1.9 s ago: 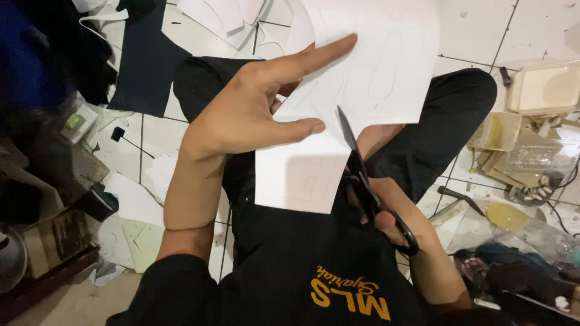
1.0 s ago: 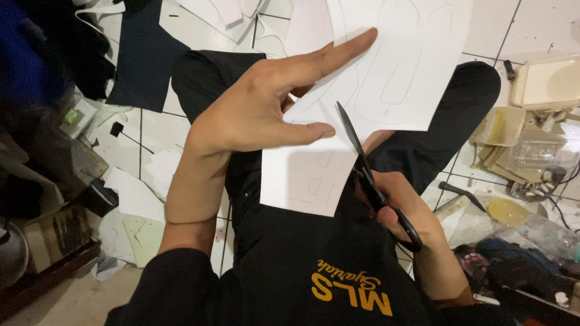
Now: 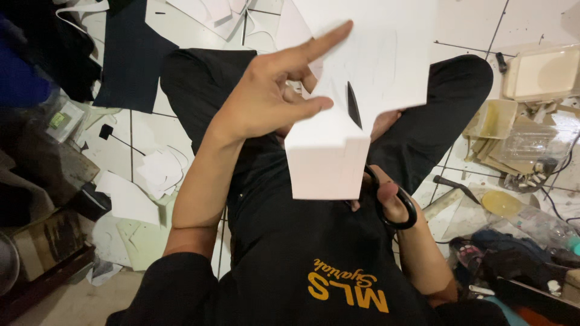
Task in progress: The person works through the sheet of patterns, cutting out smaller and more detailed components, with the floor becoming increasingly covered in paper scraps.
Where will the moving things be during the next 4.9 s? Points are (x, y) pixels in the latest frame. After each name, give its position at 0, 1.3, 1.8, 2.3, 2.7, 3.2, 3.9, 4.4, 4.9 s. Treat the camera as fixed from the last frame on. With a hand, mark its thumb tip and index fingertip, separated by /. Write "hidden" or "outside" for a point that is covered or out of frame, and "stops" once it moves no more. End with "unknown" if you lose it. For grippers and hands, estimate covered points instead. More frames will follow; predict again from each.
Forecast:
large black scissors: (373, 172) (384, 122) (379, 107) (372, 139) (365, 167) (365, 167) (377, 154) (374, 140) (368, 152)
white paper sheet with drawn patterns: (373, 63) (390, 62) (389, 52) (389, 67) (391, 80) (390, 82) (369, 65) (359, 65) (362, 71)
left hand: (333, 108)/(345, 38) (355, 141)/(348, 63) (361, 132)/(340, 48) (357, 131)/(347, 53) (345, 140)/(358, 67) (343, 133)/(355, 60) (345, 124)/(329, 60) (348, 125)/(314, 77) (346, 130)/(320, 72)
right hand: (394, 194)/(340, 195) (370, 182)/(367, 178) (373, 152)/(374, 154) (360, 182)/(364, 188) (392, 222)/(367, 221) (397, 218)/(371, 216) (413, 216)/(356, 215) (380, 214)/(362, 212) (378, 218)/(335, 183)

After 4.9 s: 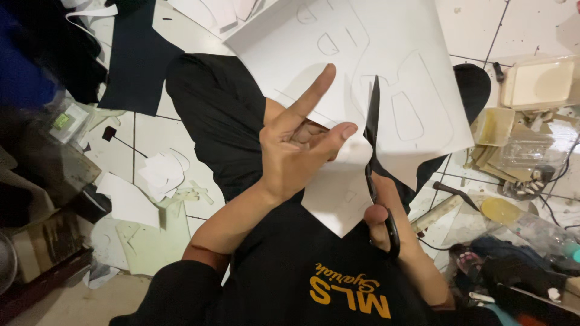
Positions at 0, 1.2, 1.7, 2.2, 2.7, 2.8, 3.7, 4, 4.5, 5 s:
large black scissors: (372, 156) (368, 180) (378, 184) (386, 194) (385, 139) (386, 137) (376, 161) (371, 159) (371, 146) (372, 145)
white paper sheet with drawn patterns: (367, 77) (366, 101) (388, 112) (389, 114) (381, 95) (377, 92) (362, 83) (364, 89) (360, 91) (363, 100)
left hand: (350, 134)/(326, 78) (330, 136)/(319, 74) (350, 159)/(343, 100) (334, 154)/(333, 109) (345, 147)/(334, 102) (349, 147)/(336, 103) (323, 117)/(324, 65) (319, 122)/(327, 61) (316, 122)/(324, 60) (321, 131)/(332, 75)
right hand: (381, 219)/(338, 186) (388, 231)/(369, 209) (393, 209)/(385, 207) (389, 212)/(368, 189) (391, 232)/(357, 208) (385, 230)/(350, 195) (393, 219)/(338, 187) (384, 226)/(340, 177) (375, 211)/(354, 190) (369, 207)/(358, 190)

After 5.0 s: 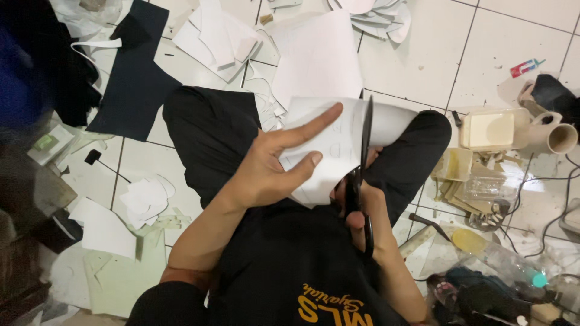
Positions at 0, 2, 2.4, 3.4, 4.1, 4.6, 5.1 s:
large black scissors: (361, 174) (427, 160) (415, 159) (389, 160) (377, 144) (347, 165) (343, 175)
white paper sheet with drawn patterns: (353, 136) (318, 126) (318, 126) (321, 141) (307, 107) (320, 102) (307, 121)
right hand: (361, 225)/(347, 215) (405, 168)/(399, 177) (394, 167)/(388, 176) (369, 167)/(367, 176) (386, 179)/(352, 183) (354, 203)/(321, 171) (345, 212)/(345, 209)

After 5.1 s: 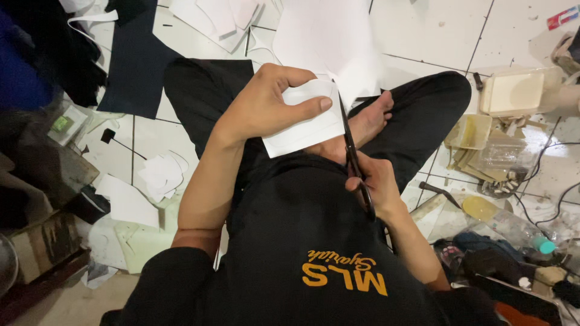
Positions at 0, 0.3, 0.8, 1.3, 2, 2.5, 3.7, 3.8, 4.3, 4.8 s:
large black scissors: (351, 152) (401, 100) (421, 94) (347, 142) (352, 144) (354, 150) (362, 145) (362, 143) (365, 138) (358, 134)
white paper sheet with drawn patterns: (306, 120) (312, 159) (315, 64) (283, 56) (288, 52) hidden (306, 93) (307, 90) (323, 102) hidden
left hand: (323, 113)/(324, 106) (331, 187)/(345, 121) (342, 104)/(340, 68) (335, 90)/(326, 41) (342, 109)/(340, 61) (339, 105)/(329, 63) (349, 129)/(344, 89) (349, 129)/(345, 89) (346, 117)/(338, 71) (327, 89)/(298, 29)
right hand: (352, 190)/(353, 184) (342, 151)/(350, 145) (352, 122)/(360, 114) (351, 193)/(324, 155) (354, 201)/(339, 182) (349, 206)/(335, 180) (355, 204)/(342, 182) (355, 201)/(344, 182) (361, 201)/(334, 170) (359, 191)/(342, 180)

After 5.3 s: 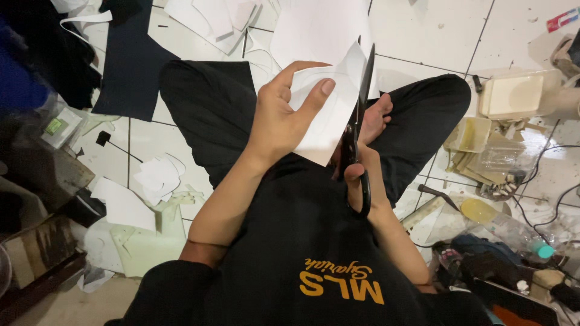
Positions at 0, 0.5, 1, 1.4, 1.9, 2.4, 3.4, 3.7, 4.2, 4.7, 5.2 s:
large black scissors: (357, 125) (355, 134) (355, 136) (337, 120) (341, 113) (342, 118) (350, 115) (353, 113) (355, 115) (346, 117) (347, 129)
white paper sheet with drawn patterns: (326, 107) (314, 105) (306, 91) (296, 58) (303, 71) (303, 68) (309, 73) (313, 74) (311, 71) (304, 72) (305, 77)
left hand: (329, 91)/(328, 79) (328, 90)/(331, 79) (307, 72)/(318, 68) (329, 82)/(323, 60) (333, 93)/(319, 66) (331, 94)/(320, 67) (335, 105)/(329, 76) (336, 107)/(335, 79) (328, 111)/(336, 84) (333, 90)/(322, 62) (336, 93)/(321, 41)
right hand: (356, 167)/(336, 175) (365, 179)/(352, 183) (367, 179)/(352, 184) (349, 148)/(322, 166) (386, 99)/(385, 107) (390, 105)/(397, 109) (391, 101)/(388, 107) (385, 116)/(379, 127) (363, 156)/(347, 165) (385, 117)/(386, 126) (354, 171)/(340, 181)

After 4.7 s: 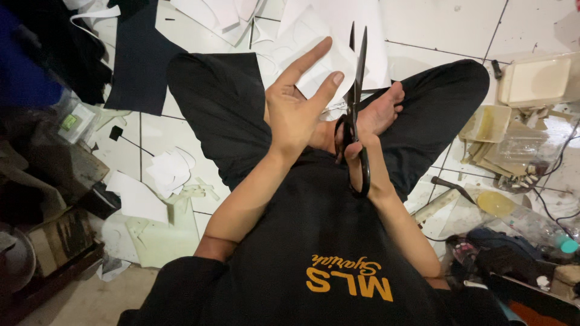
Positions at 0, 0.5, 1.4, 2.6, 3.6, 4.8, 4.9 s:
large black scissors: (353, 109) (352, 120) (355, 131) (359, 124) (406, 81) (357, 108) (357, 109)
white paper sheet with drawn patterns: (306, 62) (307, 66) (331, 69) (332, 91) (319, 54) (323, 46) (322, 46)
left hand: (337, 79)/(325, 50) (340, 81)/(323, 27) (337, 91)/(326, 28) (343, 112)/(337, 52) (338, 83)/(332, 58) (346, 76)/(334, 44) (345, 76)/(334, 42)
right hand: (394, 107)/(395, 117) (358, 162)/(345, 173) (359, 182)/(346, 171) (354, 168)/(354, 169) (374, 99)/(360, 102) (382, 130)/(365, 131) (396, 103)/(391, 110)

